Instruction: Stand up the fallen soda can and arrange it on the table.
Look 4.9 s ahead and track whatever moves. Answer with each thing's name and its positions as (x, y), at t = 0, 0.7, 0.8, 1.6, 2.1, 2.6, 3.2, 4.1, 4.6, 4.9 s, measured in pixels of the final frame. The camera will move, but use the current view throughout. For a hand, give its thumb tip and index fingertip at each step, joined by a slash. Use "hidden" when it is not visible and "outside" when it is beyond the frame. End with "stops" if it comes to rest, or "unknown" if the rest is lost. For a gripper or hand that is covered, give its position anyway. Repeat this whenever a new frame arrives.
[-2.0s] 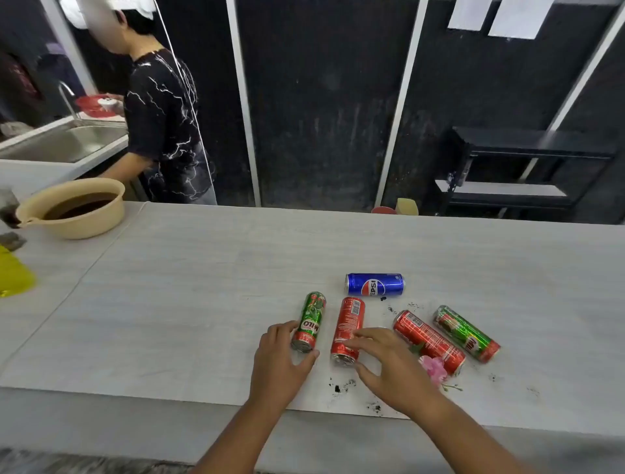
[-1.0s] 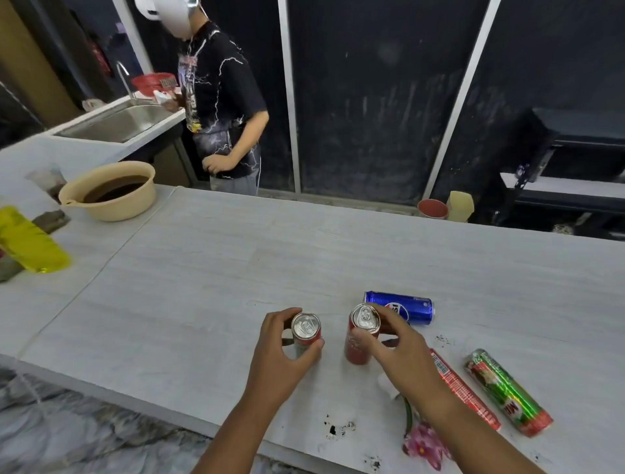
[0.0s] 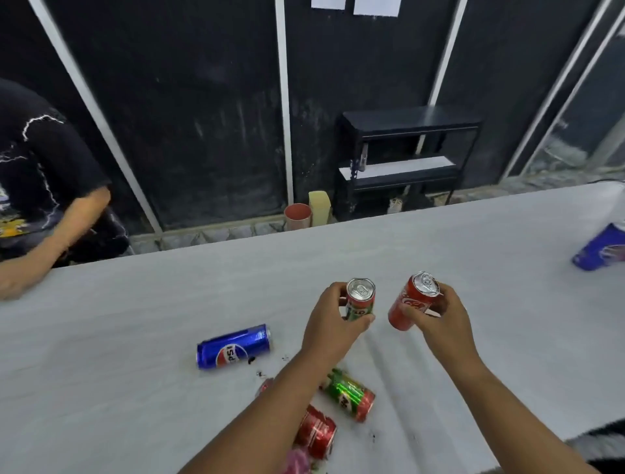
green Milo can: (358, 299) (414, 299) stops
red Coca-Cola can: (413, 301) (454, 290) stops
blue Pepsi can: (233, 347) (233, 347) (233, 347) (233, 347) (237, 342) (234, 343) (290, 312) (439, 334) stops
green Milo can: (348, 393) (348, 393) (348, 393) (348, 393) (348, 378) (346, 372) (396, 342) (481, 328) stops
left hand: (372, 318)/(354, 291) (429, 317)/(412, 290) (429, 320)/(409, 286) (249, 357)/(230, 326) (223, 373)/(216, 339) (243, 350)/(224, 318) (304, 325)/(280, 291) (451, 357)/(430, 314) (341, 332)/(324, 307) (221, 348)/(210, 332)
right hand: (402, 311)/(422, 284) (445, 306)/(457, 284) (444, 309)/(460, 285) (348, 401)/(357, 368) (351, 403)/(360, 368) (337, 390)/(352, 356) (390, 355)/(406, 329) (473, 340)/(490, 320) (414, 389)/(428, 374) (324, 426)/(334, 393)

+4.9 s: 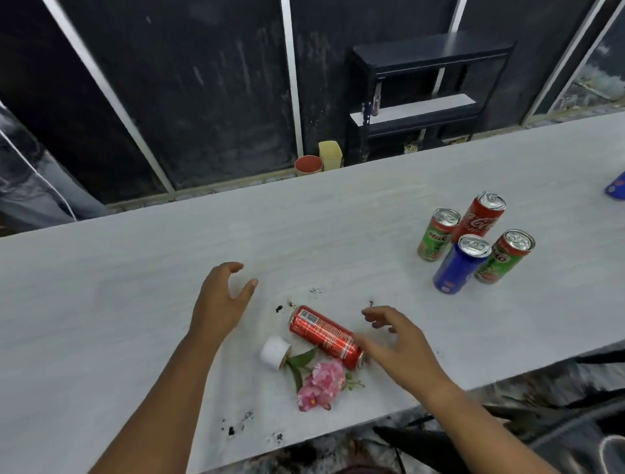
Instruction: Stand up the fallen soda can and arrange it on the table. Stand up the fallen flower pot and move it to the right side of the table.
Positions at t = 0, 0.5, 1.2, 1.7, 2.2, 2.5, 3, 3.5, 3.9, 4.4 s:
red Coca-Cola can: (327, 336) (326, 322) (324, 298) (402, 287) (527, 298) (533, 295) (524, 298) stops
small white pot with pink flower: (301, 369) (301, 369) (301, 369) (301, 369) (301, 369) (301, 369) (301, 369) (301, 369) (291, 379) (277, 343)
left hand: (249, 283)/(237, 270) (214, 310)/(210, 303) (216, 309)/(211, 302) (343, 273)/(344, 264) (423, 293)/(419, 273) (422, 293)/(420, 273) (381, 283)/(381, 268) (235, 292)/(233, 279) (208, 307)/(204, 297) (207, 306)/(204, 297)
right hand: (352, 341)/(360, 315) (334, 342)/(339, 310) (311, 318)/(325, 284) (387, 302)/(409, 272) (509, 305)/(537, 287) (510, 305)/(541, 286) (489, 329)/(518, 322) (325, 330)/(321, 318) (268, 366)/(250, 339) (276, 324)/(278, 309)

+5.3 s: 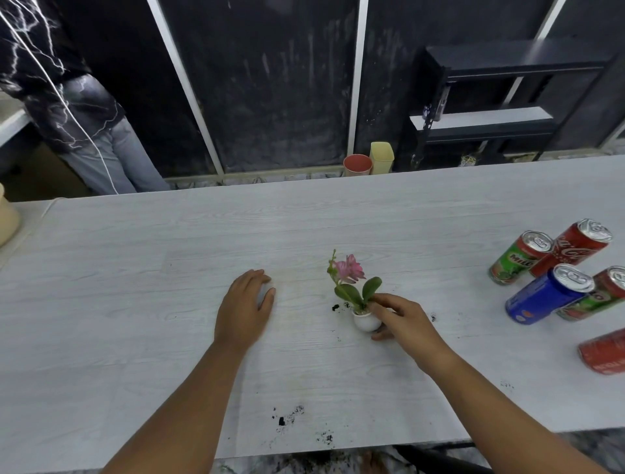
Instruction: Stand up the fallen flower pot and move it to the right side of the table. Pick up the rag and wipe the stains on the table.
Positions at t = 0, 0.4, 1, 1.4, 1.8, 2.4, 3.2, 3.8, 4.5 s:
small white pot with pink flower: (358, 297) (422, 258) (466, 252) stops
brown rag: hidden hidden hidden hidden hidden outside outside outside (330, 241)
left hand: (269, 291)/(266, 281) (270, 290)/(266, 280) (274, 290)/(268, 281) (270, 293)/(266, 284) (429, 372)/(429, 355) outside outside (518, 434)/(515, 422) (312, 237)/(308, 236)
right hand: (371, 306)/(364, 298) (415, 282)/(422, 269) (452, 263)/(476, 252) (469, 327)/(478, 310) (539, 420)/(558, 399) outside outside outside/(612, 473) (345, 233)/(347, 227)

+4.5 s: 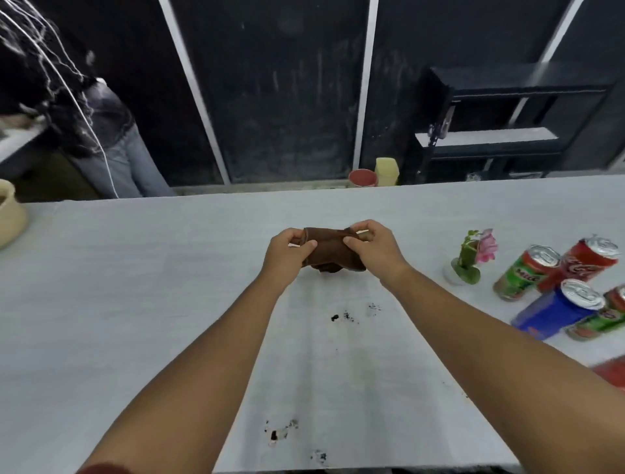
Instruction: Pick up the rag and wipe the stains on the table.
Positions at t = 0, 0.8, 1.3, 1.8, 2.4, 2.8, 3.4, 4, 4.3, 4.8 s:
brown rag: (331, 248) (322, 276) (324, 356) (335, 258) (323, 355) (387, 275) (345, 265) (318, 346) (422, 310) (391, 327)
left hand: (313, 244)/(309, 243) (259, 303)/(258, 291) (254, 333)/(254, 315) stops
right hand: (347, 240)/(349, 235) (336, 282)/(325, 271) (344, 362)/(331, 349) (347, 261)/(338, 250) (347, 349)/(331, 334) (405, 287)/(399, 275) (361, 265)/(348, 253) (340, 356)/(328, 339) (435, 317)/(428, 296) (401, 345)/(400, 332)

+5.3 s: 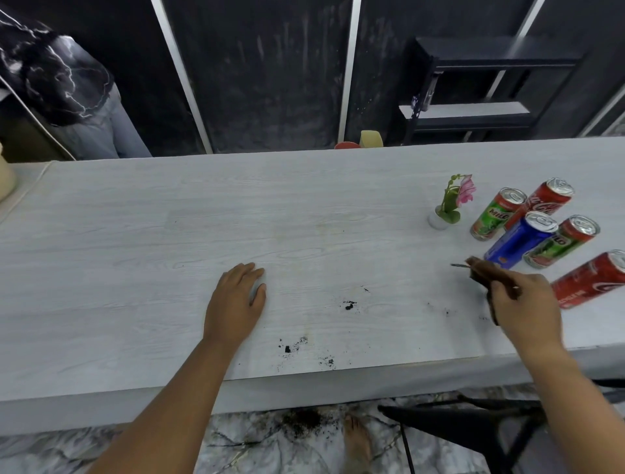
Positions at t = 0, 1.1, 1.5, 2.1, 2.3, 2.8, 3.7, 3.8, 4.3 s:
brown rag: (491, 279) (394, 282) (298, 320) (311, 328) (287, 352) (336, 333) (254, 357) (257, 378) (254, 305)
left hand: (259, 288)/(258, 271) (247, 317)/(247, 297) (243, 317)/(240, 298) (231, 330)/(224, 300) (230, 328)/(215, 297) (228, 331)/(215, 299) (202, 329)/(199, 308) stops
right hand: (499, 287)/(495, 277) (399, 293)/(403, 281) (313, 329)/(311, 312) (319, 347)/(319, 328) (305, 356)/(300, 339) (343, 354)/(346, 337) (271, 363)/(258, 348) (273, 380)/(259, 365) (267, 306)/(259, 295)

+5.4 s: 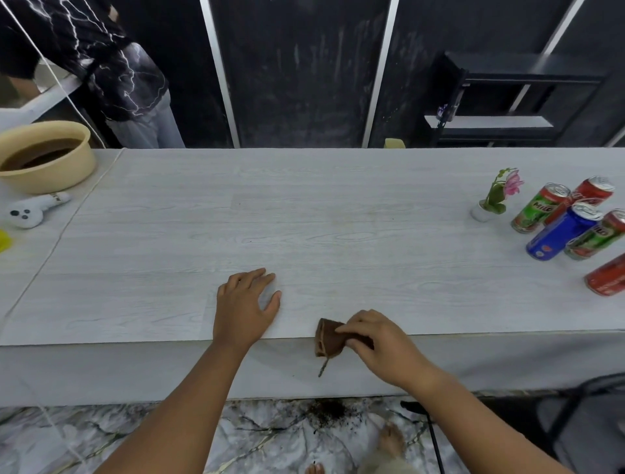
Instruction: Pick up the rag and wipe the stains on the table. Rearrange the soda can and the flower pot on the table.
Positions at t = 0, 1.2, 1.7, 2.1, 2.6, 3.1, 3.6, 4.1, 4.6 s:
brown rag: (333, 338) (452, 303) (410, 319) (420, 328) outside outside outside outside hidden
left hand: (275, 294)/(270, 277) (341, 306)/(299, 276) (393, 303)/(376, 285) (418, 318)/(415, 308) outside outside outside (571, 263)/(555, 240) (563, 258)/(539, 232)
right hand: (350, 341)/(339, 329) (468, 321)/(468, 307) (442, 321)/(443, 315) (446, 333)/(451, 329) outside outside outside outside (591, 271)/(619, 261)

